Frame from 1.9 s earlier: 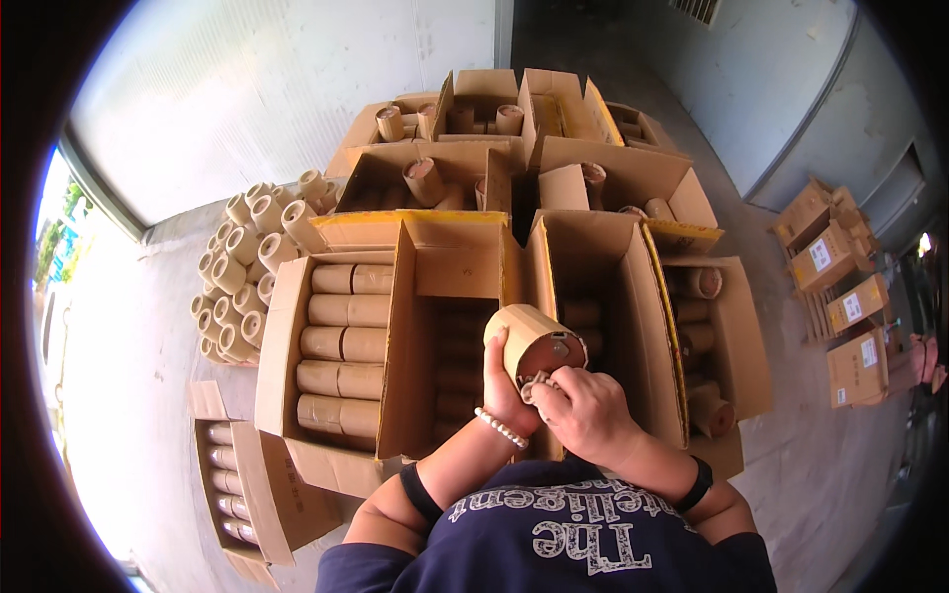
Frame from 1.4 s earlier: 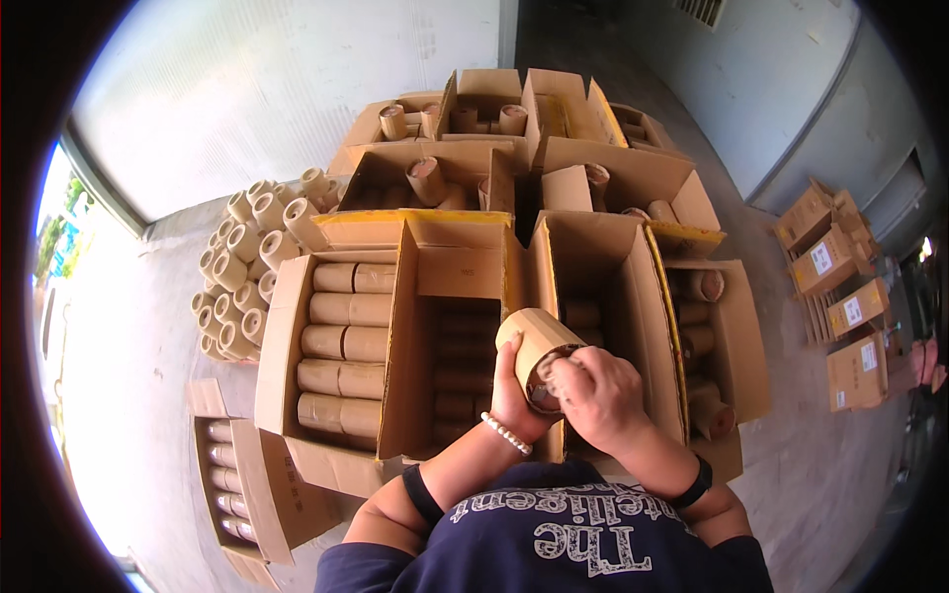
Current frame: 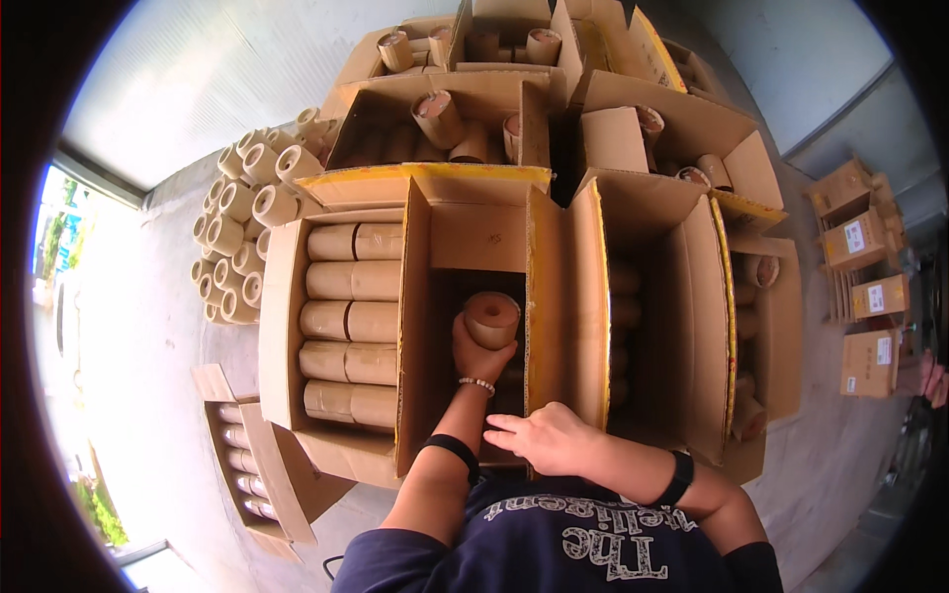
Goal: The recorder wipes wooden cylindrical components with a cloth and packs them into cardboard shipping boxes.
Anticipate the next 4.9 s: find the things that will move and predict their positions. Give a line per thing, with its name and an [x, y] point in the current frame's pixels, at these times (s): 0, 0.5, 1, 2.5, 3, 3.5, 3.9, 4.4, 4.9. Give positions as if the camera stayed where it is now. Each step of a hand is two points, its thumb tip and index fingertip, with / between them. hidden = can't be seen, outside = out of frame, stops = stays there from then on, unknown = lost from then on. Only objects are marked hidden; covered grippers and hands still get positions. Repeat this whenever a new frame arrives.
brown paper-wrapped cylinder with reddish ends: [491, 319] [487, 309] [467, 322] hidden hidden hidden hidden hidden hidden
crumpled beige cloth: [631, 436] [622, 430] [644, 443] [641, 368] hidden hidden hidden [649, 395] [703, 505]
brown paper-wrapped cylinder with reddish ends: hidden hidden hidden [624, 308] [624, 308] [625, 306] [631, 309] [679, 345] [765, 495]
left hand: [513, 341]/[467, 311] [496, 334]/[467, 300] [472, 325]/[476, 299] [613, 381]/[554, 319] [586, 364]/[568, 302] [586, 366]/[569, 305] [589, 363]/[570, 303] [595, 345]/[573, 290] [674, 457]/[742, 399]
right hand: [520, 447]/[496, 438] [625, 432]/[608, 424] [629, 445]/[613, 430] [632, 366]/[617, 354] [598, 330]/[616, 329] [589, 326]/[621, 320] [595, 326]/[627, 321] [659, 358]/[660, 349] [715, 467]/[729, 428]

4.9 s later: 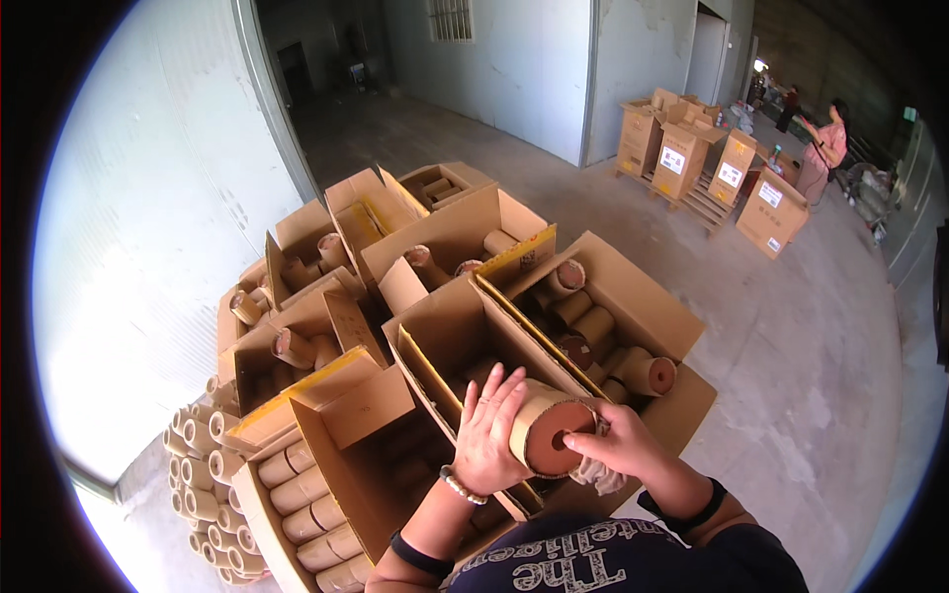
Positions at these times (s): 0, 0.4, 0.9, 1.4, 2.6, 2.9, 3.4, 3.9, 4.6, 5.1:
crumpled beige cloth: [599, 468] [666, 426] [518, 490] [571, 468] [523, 489] [557, 490] [610, 488] [622, 450] [503, 473] [507, 465]
brown paper-wrapped cylinder with reddish ends: [549, 430] [524, 463] [512, 472] [539, 480] [525, 493] [533, 478] [491, 447] [475, 436] stops
left hand: [545, 458]/[524, 387] [545, 492]/[507, 412] [552, 482]/[513, 433] [551, 467]/[502, 429] [563, 499]/[534, 438] [538, 474]/[491, 428] [507, 465]/[450, 398] [430, 413]/[486, 395] [433, 425]/[479, 401] [435, 419]/[490, 396]
right hand: [567, 440]/[565, 407] [665, 428]/[660, 383] [522, 505]/[511, 488] [574, 452]/[577, 435] [523, 497]/[509, 487] [559, 462]/[543, 441] [601, 476]/[591, 453] [632, 428]/[620, 409] [518, 495]/[501, 487] [522, 485]/[507, 476]

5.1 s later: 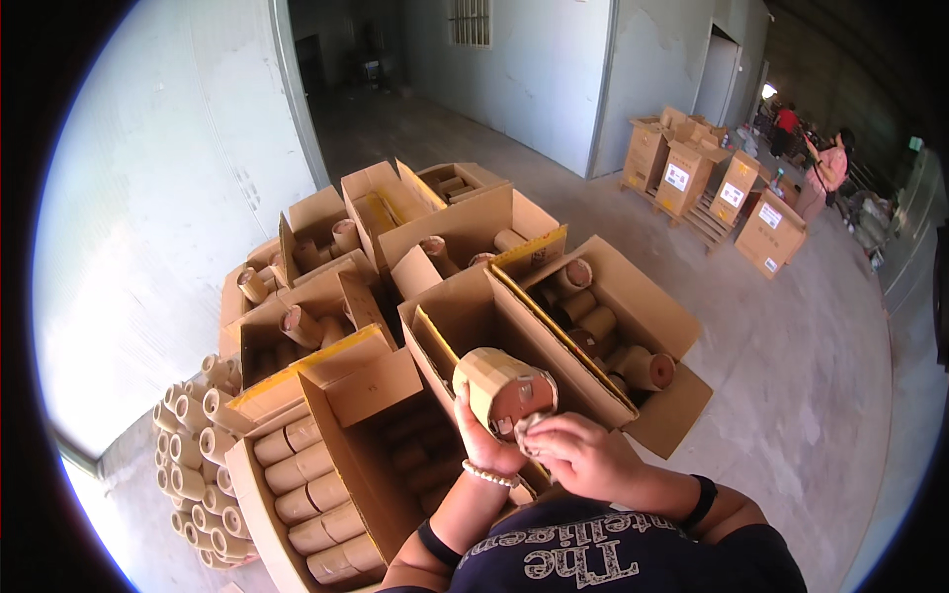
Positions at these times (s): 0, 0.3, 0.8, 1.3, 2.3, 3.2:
crumpled beige cloth: [529, 430] [511, 434] [520, 440] [528, 445] [570, 453] [501, 450]
brown paper-wrapped cylinder with reddish ends: [504, 391] [510, 390] [513, 396] [507, 394] [483, 399] [411, 445]
left hand: [460, 385]/[511, 368] [461, 388]/[521, 374] [468, 391]/[520, 374] [460, 388]/[506, 370] [438, 394]/[477, 372] [431, 442]/[384, 451]
right hand: [542, 451]/[530, 440] [531, 444]/[517, 428] [535, 437]/[519, 422] [532, 452]/[520, 444] [569, 450]/[564, 430] [492, 465]/[495, 438]

